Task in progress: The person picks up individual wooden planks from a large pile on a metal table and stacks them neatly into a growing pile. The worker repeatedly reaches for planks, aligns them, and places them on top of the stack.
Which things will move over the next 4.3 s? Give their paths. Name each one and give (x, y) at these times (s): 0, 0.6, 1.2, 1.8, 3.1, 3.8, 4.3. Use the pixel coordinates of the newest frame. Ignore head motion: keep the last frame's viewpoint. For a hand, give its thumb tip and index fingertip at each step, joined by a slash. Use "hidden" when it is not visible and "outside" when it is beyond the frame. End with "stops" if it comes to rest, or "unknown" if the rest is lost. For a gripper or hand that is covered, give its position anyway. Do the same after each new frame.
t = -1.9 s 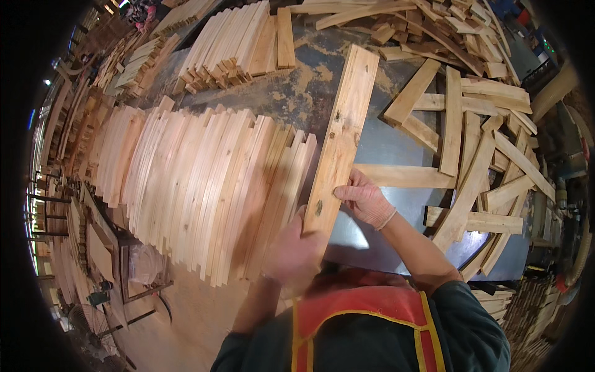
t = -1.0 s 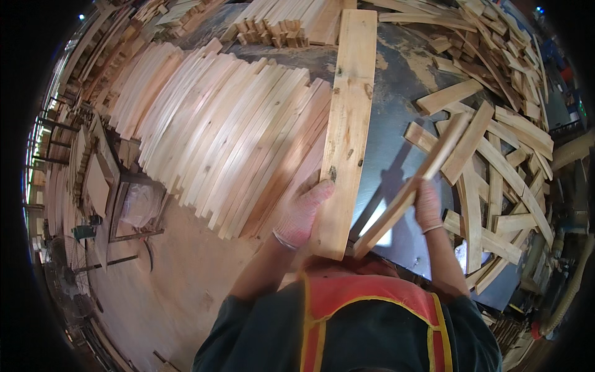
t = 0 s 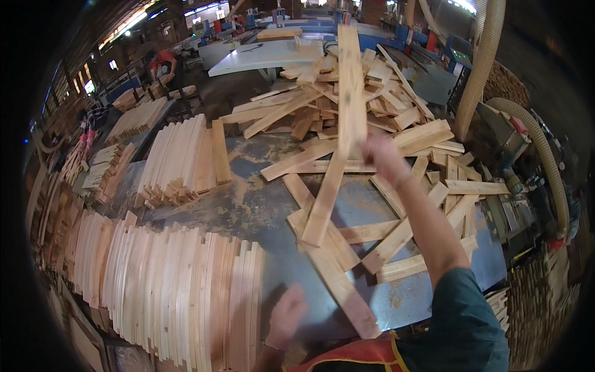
long wooden plank: (335, 274) (335, 274) (320, 276) (276, 296) stops
pale wooden plank: (321, 221) (321, 221) (321, 221) (312, 221) (275, 298) stops
tan wooden plank: (325, 197) (325, 197) (325, 197) (325, 197) (325, 197) (330, 220) (282, 308)
left hand: (303, 306)/(297, 288) (313, 318)/(296, 303) (287, 332)/(271, 312) (263, 322)/(250, 307) (280, 353)/(267, 338) (274, 350)/(268, 341) outside
right hand: (357, 147)/(358, 149) (319, 221)/(338, 216) (328, 289)/(326, 267) (321, 244)/(326, 222) (298, 261)/(302, 240) (336, 246)/(337, 221) (301, 340)/(292, 312)

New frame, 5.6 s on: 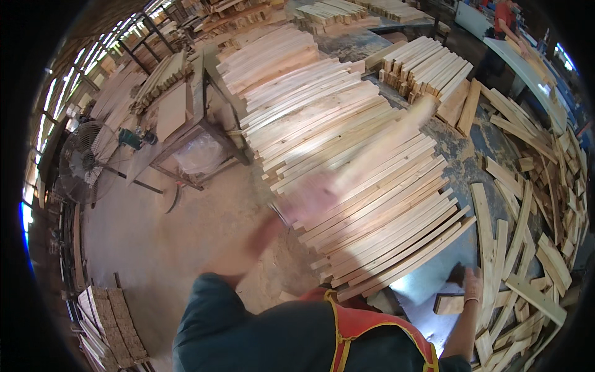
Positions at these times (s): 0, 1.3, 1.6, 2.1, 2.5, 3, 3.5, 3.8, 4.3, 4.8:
pinkish wooden plank: (377, 153) (402, 215) (394, 216) hidden hidden hidden hidden hidden hidden hidden
bundle of wooden planks: (390, 237) (424, 254) (425, 251) (449, 232) (468, 136) (420, 58) stops
left hand: (334, 201)/(337, 191) (368, 265)/(368, 252) (368, 271)/(362, 249) (415, 255)/(405, 231) (442, 139)/(428, 125) (414, 51)/(406, 48) (332, 102)/(328, 87) (315, 170)/(305, 149) (328, 205)/(324, 180) (280, 183)/(273, 161)
right hand: (468, 270)/(472, 267) (430, 262)/(443, 254) (428, 263)/(439, 257) (448, 258)/(448, 251) (484, 156)/(483, 153) (440, 66)/(440, 68) (460, 206)/(461, 204) (400, 250)/(403, 242) (397, 214)/(403, 212) (355, 211)/(382, 217)

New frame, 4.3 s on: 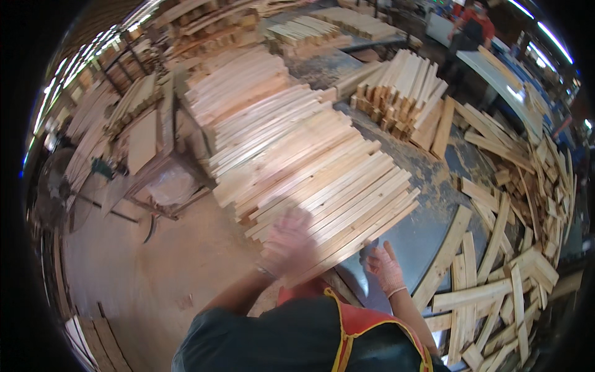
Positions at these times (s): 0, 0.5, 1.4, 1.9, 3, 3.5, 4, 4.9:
wide bundle of wooden planks: (339, 206) (330, 206) (352, 220) (352, 216) (390, 245) (419, 371) outside outside
left hand: (311, 244)/(306, 219) (261, 222)/(254, 199) (278, 261)/(277, 261) (305, 215)/(293, 213) (331, 230)/(338, 227) (344, 331)/(380, 313) outside outside
right hand: (379, 249)/(385, 243) (338, 250)/(365, 250) (374, 248)/(388, 241) (375, 246)/(383, 238) (395, 286)/(407, 276) outside outside outside

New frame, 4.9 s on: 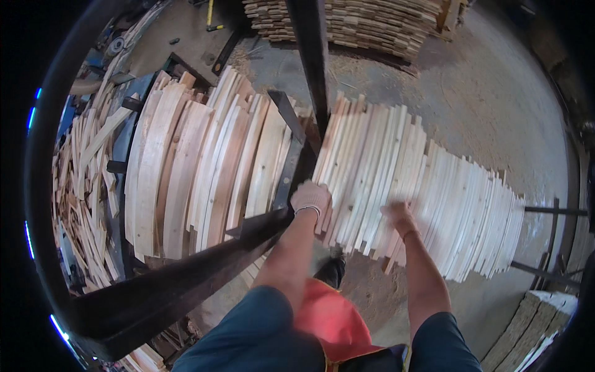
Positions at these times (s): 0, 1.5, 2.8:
bundle of wooden planks: hidden (145, 337) (134, 328)
left hand: (324, 184)/(307, 187) outside (141, 347)/(147, 349)
right hand: (382, 211)/(394, 201) (147, 322)/(143, 304) (126, 320)/(131, 313)

